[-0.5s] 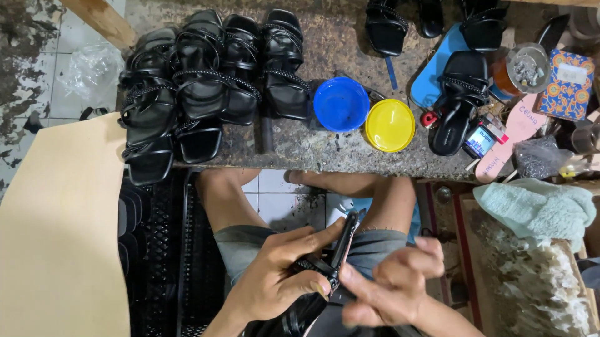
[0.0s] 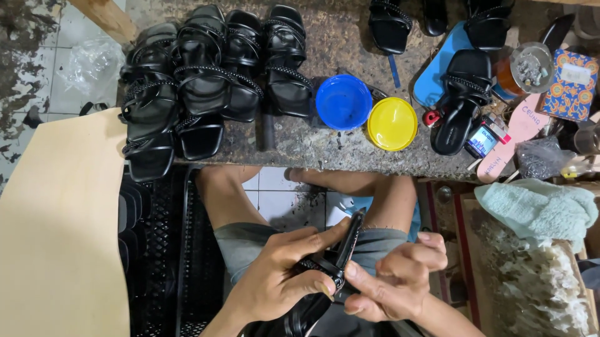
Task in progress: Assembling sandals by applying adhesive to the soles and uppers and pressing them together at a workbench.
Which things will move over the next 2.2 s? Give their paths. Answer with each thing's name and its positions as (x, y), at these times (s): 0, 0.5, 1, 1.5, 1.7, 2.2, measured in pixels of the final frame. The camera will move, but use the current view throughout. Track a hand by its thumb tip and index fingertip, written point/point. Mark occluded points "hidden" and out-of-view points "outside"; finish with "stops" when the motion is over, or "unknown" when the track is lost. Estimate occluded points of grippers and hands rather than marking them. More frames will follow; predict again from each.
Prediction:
black strappy sandal with pink underside: (324, 286) (317, 264) (280, 241) (284, 245) (309, 257) (323, 276)
left hand: (330, 278)/(347, 220) (272, 200)/(301, 218) (261, 235)/(289, 204) (262, 249)/(291, 229) (277, 267)/(312, 249) (289, 288)/(327, 269)
right hand: (355, 306)/(348, 270) (360, 234)/(406, 165) (340, 138)/(350, 105) (370, 156)/(355, 147) (371, 266)/(355, 221) (363, 306)/(353, 259)

